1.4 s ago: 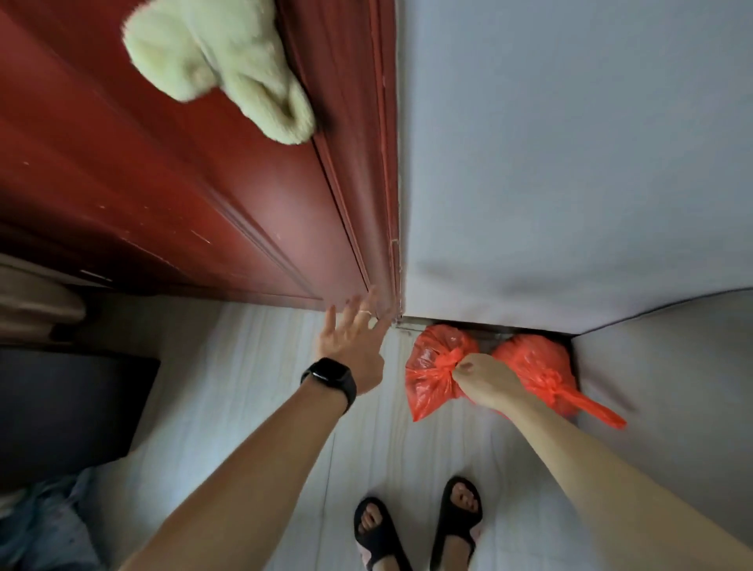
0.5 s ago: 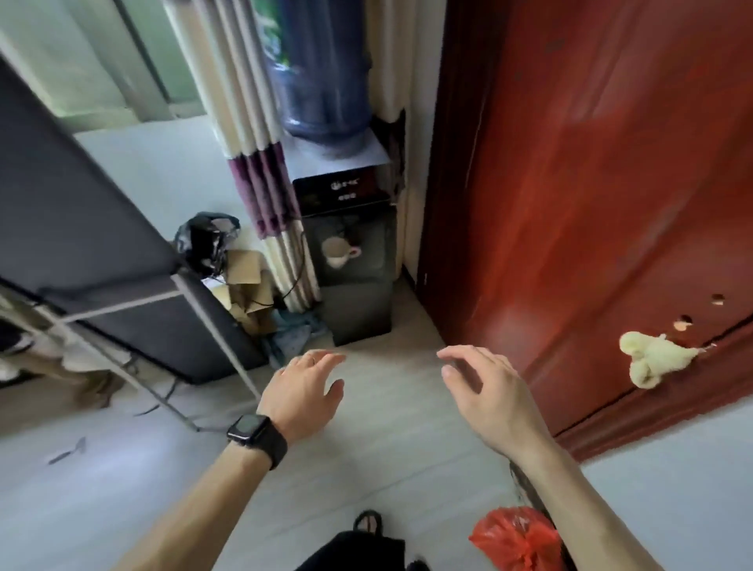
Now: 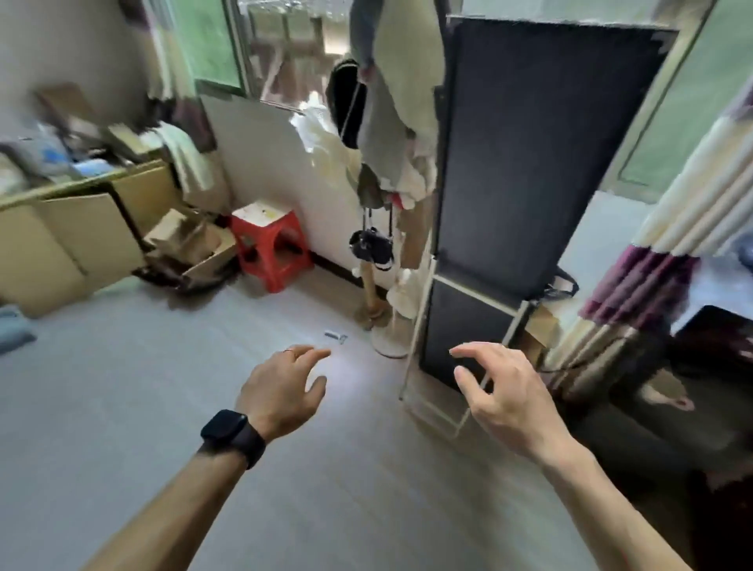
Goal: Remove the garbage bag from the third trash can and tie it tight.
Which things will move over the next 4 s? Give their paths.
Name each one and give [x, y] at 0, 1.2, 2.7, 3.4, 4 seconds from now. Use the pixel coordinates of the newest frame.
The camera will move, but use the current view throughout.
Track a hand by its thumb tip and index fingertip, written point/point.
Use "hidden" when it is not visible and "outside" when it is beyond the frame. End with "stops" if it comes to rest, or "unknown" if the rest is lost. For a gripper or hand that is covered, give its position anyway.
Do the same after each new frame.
left hand: [324, 377]/[329, 350] outside outside unknown
right hand: [459, 373]/[451, 356] outside outside unknown

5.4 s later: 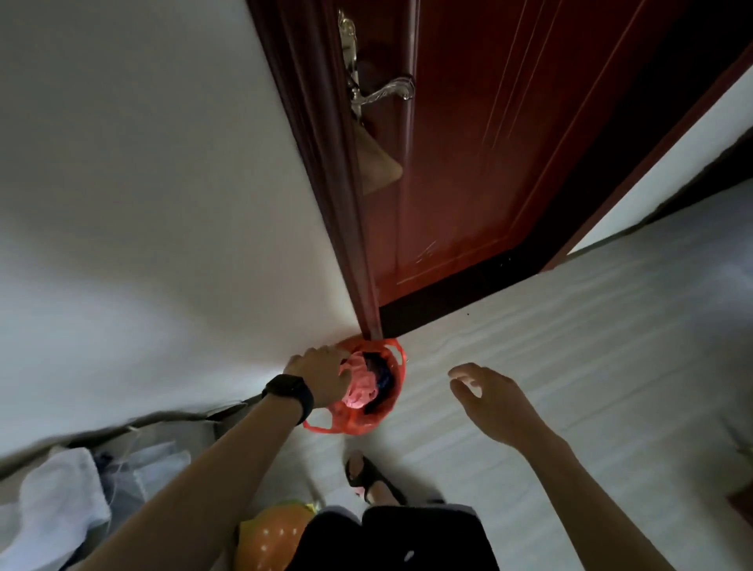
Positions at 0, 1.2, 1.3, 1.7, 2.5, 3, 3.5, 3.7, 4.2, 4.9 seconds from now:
red plastic garbage bag: [366, 386] [366, 386] [366, 386] [362, 386] [344, 399] [351, 394] [334, 404] [336, 407] [337, 400] [334, 407]
left hand: [349, 368]/[352, 352] [339, 384]/[351, 365] [338, 390]/[351, 367] [343, 385]/[351, 363] [340, 381]/[344, 358] [327, 399]/[328, 394] [325, 386]/[321, 391] [338, 383]/[340, 384] [327, 386]/[325, 364] [325, 386]/[324, 363]
right hand: [454, 382]/[449, 373] [387, 375]/[396, 374] [388, 366]/[399, 367] [395, 352]/[382, 354] [352, 390]/[356, 396] [347, 410]/[359, 405] [333, 402]/[348, 397] [331, 397]/[344, 395] [356, 385]/[356, 385] [368, 364]/[364, 360]

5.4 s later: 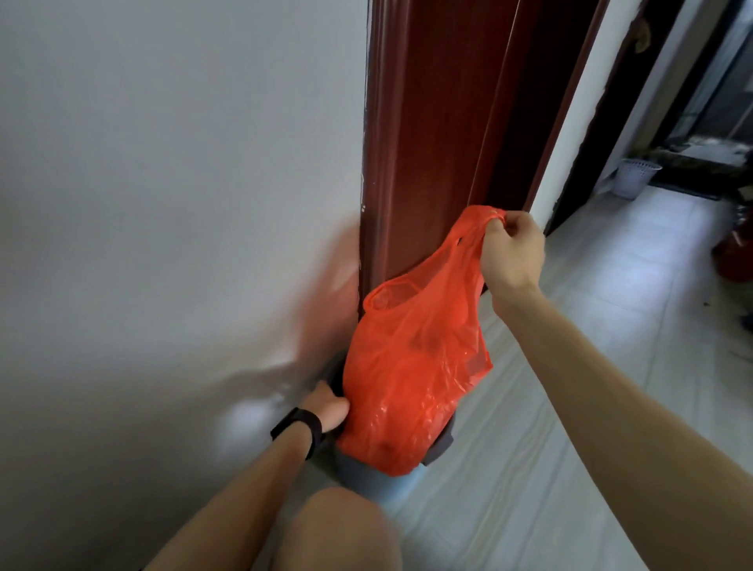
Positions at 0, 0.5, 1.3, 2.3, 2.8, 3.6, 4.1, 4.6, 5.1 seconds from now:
red plastic garbage bag: [413, 367] [552, 320] [600, 464] [613, 452] [586, 456] [564, 480] [558, 495] stops
left hand: [349, 400]/[340, 391] [506, 247]/[496, 239] [654, 417]/[647, 384] [659, 440]/[637, 429] [640, 420]/[625, 429] [544, 410]/[558, 434] [548, 429]/[553, 444] [572, 457]/[574, 456] [583, 471]/[572, 481]
right hand: [500, 222]/[492, 217] [686, 135]/[660, 132] [660, 380]/[653, 370] [670, 378]/[662, 385] [601, 443]/[596, 427] [615, 458]/[598, 450] [613, 479]/[607, 482] [575, 465]/[576, 467] [594, 460]/[595, 469]

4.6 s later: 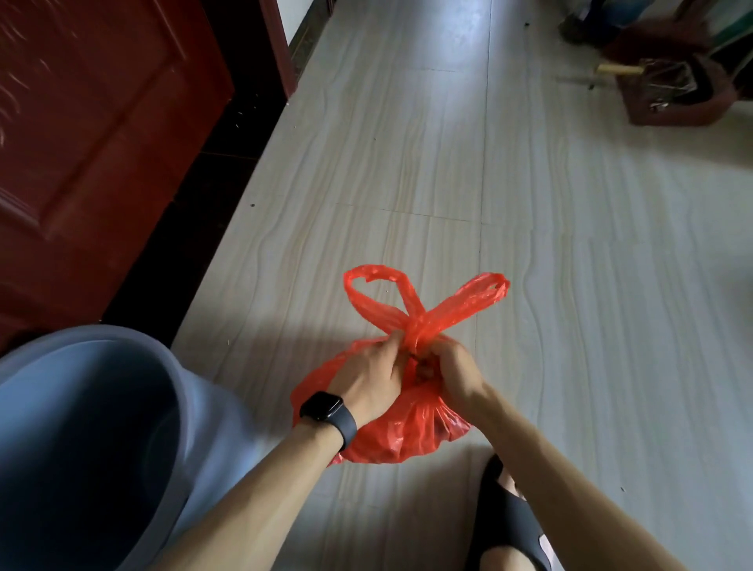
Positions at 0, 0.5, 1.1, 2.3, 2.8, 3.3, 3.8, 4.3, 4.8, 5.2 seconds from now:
red plastic garbage bag: [394, 410] [397, 413] [394, 415] [404, 401] [392, 393] [401, 390] [395, 381] [400, 390] [399, 389] [401, 396]
left hand: [404, 348]/[410, 338] [422, 356]/[414, 374] [407, 330]/[404, 379] [367, 347]/[363, 329] [327, 330]/[325, 302] [363, 352]/[347, 361] [355, 345]/[356, 340] [384, 335]/[382, 354] [403, 346]/[396, 342] [398, 362]/[399, 362]
right hand: [410, 356]/[412, 356] [433, 330]/[433, 351] [425, 366]/[428, 358] [478, 338]/[475, 359] [518, 349]/[516, 362] [494, 340]/[464, 353] [512, 355]/[462, 371] [422, 346]/[427, 373] [427, 341]/[421, 370] [412, 336]/[396, 361]

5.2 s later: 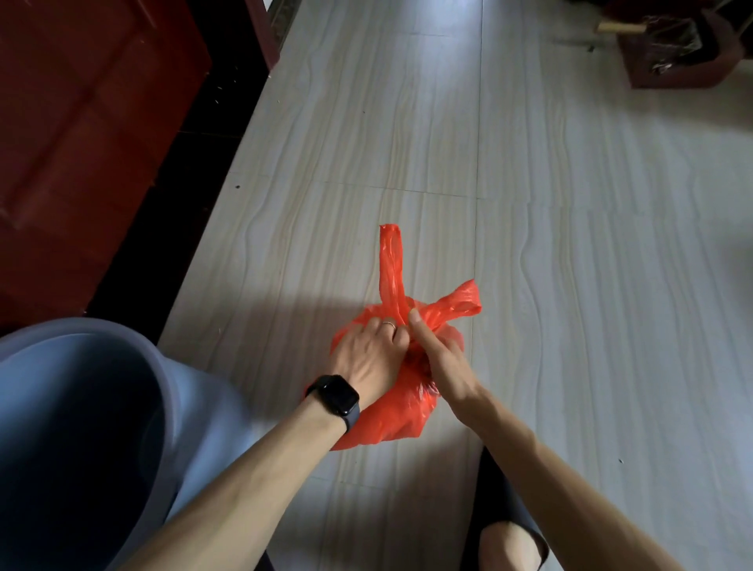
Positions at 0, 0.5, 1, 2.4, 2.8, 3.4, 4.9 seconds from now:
red plastic garbage bag: [397, 379] [371, 343] [397, 391] [392, 397] [414, 404] [411, 405] [410, 387]
left hand: [392, 344]/[393, 344] [419, 355]/[423, 349] [426, 340]/[427, 337] [421, 333]/[417, 345] [425, 332]/[429, 339] [408, 338]/[403, 338] [419, 362]/[421, 342]
right hand: [406, 318]/[390, 344] [437, 322]/[428, 338] [448, 312]/[427, 328] [423, 346]/[431, 337] [425, 336]/[434, 324] [432, 320]/[421, 329] [447, 313]/[436, 331]

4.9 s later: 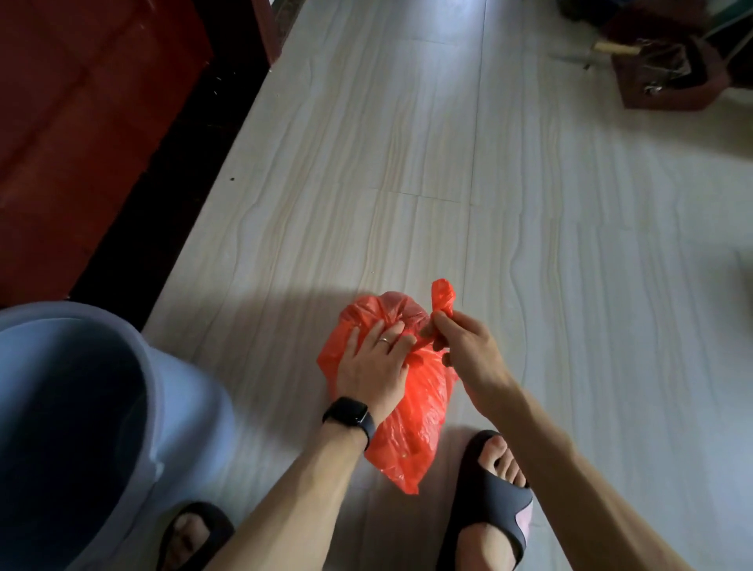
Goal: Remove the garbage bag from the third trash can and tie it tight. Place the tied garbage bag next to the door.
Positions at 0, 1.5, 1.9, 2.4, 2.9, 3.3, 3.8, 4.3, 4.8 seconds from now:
red plastic garbage bag: [397, 386] [338, 344] [345, 312] hidden hidden hidden hidden hidden hidden
left hand: [406, 362]/[409, 342] [358, 350]/[335, 289] [370, 336]/[340, 280] unknown
right hand: [437, 314]/[425, 331] [381, 281]/[362, 274] [389, 271]/[367, 263] unknown

